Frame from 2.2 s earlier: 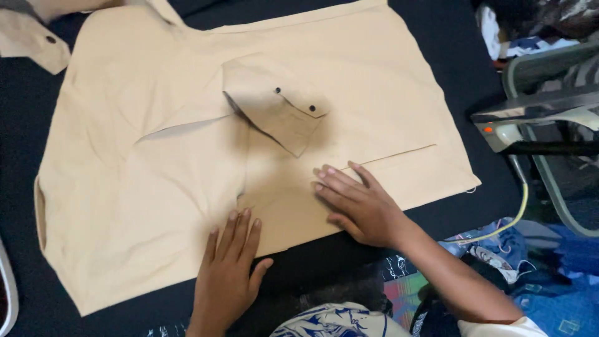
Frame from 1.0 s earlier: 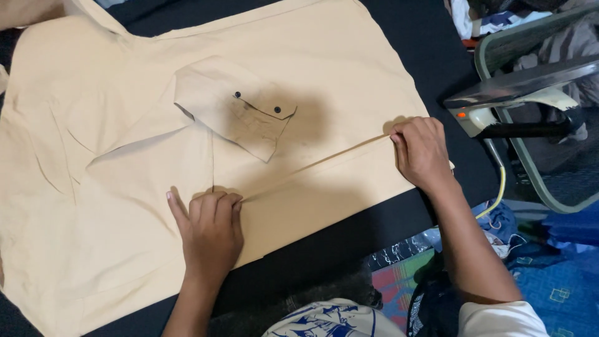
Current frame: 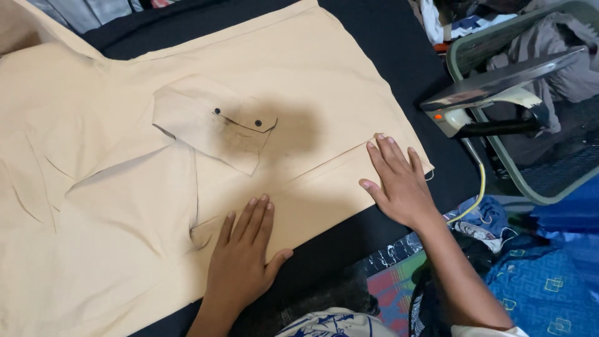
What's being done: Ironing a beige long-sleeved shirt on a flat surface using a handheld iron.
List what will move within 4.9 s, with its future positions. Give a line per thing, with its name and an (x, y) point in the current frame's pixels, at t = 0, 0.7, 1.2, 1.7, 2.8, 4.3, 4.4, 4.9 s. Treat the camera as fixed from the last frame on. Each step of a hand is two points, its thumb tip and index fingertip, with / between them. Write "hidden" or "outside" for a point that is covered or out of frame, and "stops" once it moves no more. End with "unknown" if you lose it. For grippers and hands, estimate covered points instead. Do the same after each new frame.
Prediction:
clothes iron with black handle: (491, 101) (491, 101) (487, 98) (407, 179) (414, 173) (412, 179) (408, 173) (397, 166)
left hand: (290, 250)/(268, 203) (290, 248)/(268, 201) (290, 247)/(267, 201) (288, 249)/(266, 203) (291, 251)/(267, 205) (365, 229)/(351, 180) (363, 228)/(348, 179) (347, 219)/(333, 176)
right hand: (363, 180)/(372, 143) (484, 146)/(510, 135) (527, 96)/(514, 101) (406, 168)/(430, 167) (407, 149)/(437, 157) (406, 164)/(431, 163) (403, 158)/(429, 157) (390, 152)/(415, 148)

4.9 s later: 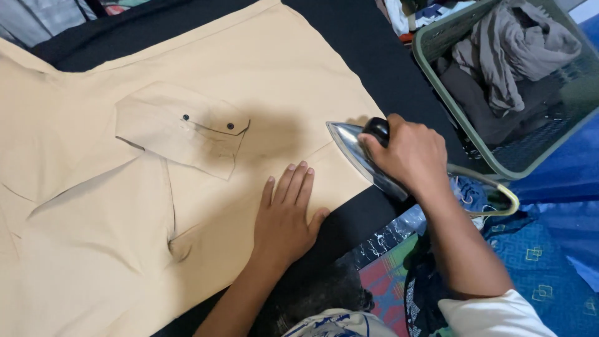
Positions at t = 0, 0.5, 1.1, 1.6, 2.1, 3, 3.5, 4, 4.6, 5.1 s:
clothes iron with black handle: (373, 155) (366, 165) (369, 152) (366, 179) (343, 187) (316, 187) (308, 197) (303, 197) (276, 211) (238, 234)
left hand: (330, 213)/(312, 172) (327, 221)/(306, 178) (321, 225)/(300, 181) (287, 249)/(263, 203) (258, 260)/(229, 216) (250, 270)/(222, 225) (249, 281)/(229, 240) (228, 292)/(219, 265) outside outside
right hand: (365, 143)/(387, 137) (360, 152)/(381, 147) (362, 141)/(386, 137) (361, 192)/(382, 184) (334, 192)/(358, 191) (302, 188)/(333, 186) (297, 205)/(316, 197) (287, 204)/(312, 198) (263, 222)/(291, 213) (213, 251)/(245, 233)

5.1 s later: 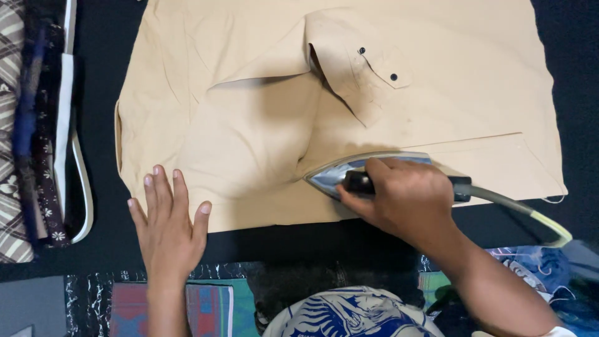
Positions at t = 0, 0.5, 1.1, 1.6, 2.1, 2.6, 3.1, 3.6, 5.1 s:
beige long-sleeved shirt: (314, 101) (314, 101) (308, 96) (307, 98) (299, 97) (286, 92) (284, 94) (292, 96) (320, 108)
clothes iron with black handle: (374, 178) (362, 182) (327, 190) (304, 200) (262, 201) (215, 199) (190, 193) (190, 192) (344, 199)
left hand: (205, 203)/(173, 174) (199, 207)/(167, 177) (165, 228)/(151, 232) (161, 231)/(153, 236) (165, 233)/(156, 241) (163, 229)/(156, 239) (161, 229)/(157, 236) (158, 229)/(155, 237) (243, 236)/(220, 203)
right hand: (344, 181)/(382, 181) (340, 207)/(366, 189) (304, 216)/(337, 201) (287, 230)/(305, 206) (234, 231)/(264, 210) (195, 229)/(212, 206) (153, 211)/(179, 188) (152, 213)/(174, 191) (319, 224)/(343, 205)

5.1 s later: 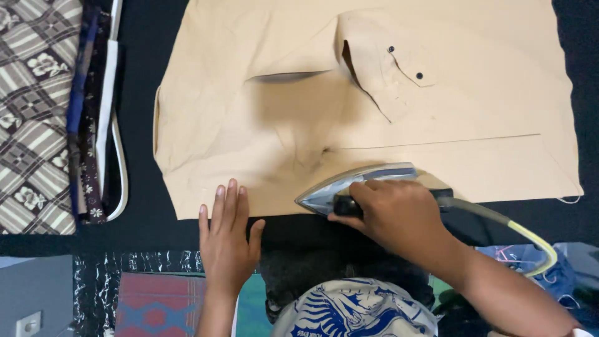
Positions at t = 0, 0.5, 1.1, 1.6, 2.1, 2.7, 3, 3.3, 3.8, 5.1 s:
clothes iron with black handle: (363, 192) (395, 186) (415, 186) (457, 183) (542, 188) (584, 183) (586, 190) outside outside outside
left hand: (261, 221)/(242, 187) (266, 222)/(245, 190) (337, 210)/(319, 166) (380, 214)/(364, 166) (396, 210)/(386, 160) (396, 207)/(385, 158) (395, 207)/(385, 158) (395, 204)/(384, 155) (390, 194)/(380, 147) (407, 194)/(395, 145)
right hand: (337, 214)/(362, 198) (360, 196)/(396, 188) (376, 200)/(410, 192) (416, 187)/(450, 186) (536, 167)/(584, 185) (589, 151)/outside (592, 160)/outside outside outside outside

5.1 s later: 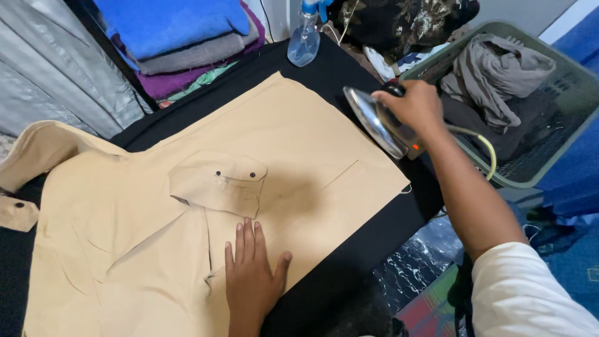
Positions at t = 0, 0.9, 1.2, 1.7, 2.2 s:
clothes iron with black handle: (386, 120) (439, 117) (444, 121) (438, 127) (415, 135)
right hand: (380, 96)/(394, 94) (478, 116)/(468, 122) (472, 128)/(463, 127) (450, 135)/(455, 126) (421, 168)/(431, 157)

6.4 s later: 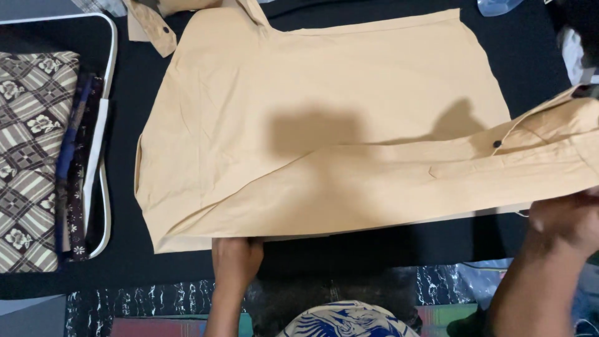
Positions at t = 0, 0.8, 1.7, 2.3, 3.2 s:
beige long-sleeved shirt: (314, 131) (295, 133) (301, 128) (304, 130) (313, 141)
left hand: (251, 234)/(251, 231) (190, 259)/(192, 248) (194, 237)/(176, 231) (194, 235)/(175, 232) (273, 236)/(248, 197)
right hand: (586, 193)/(592, 147) (516, 191)/(520, 177) (506, 166)/(517, 154) (499, 164)/(508, 152) (308, 217)/(293, 181)

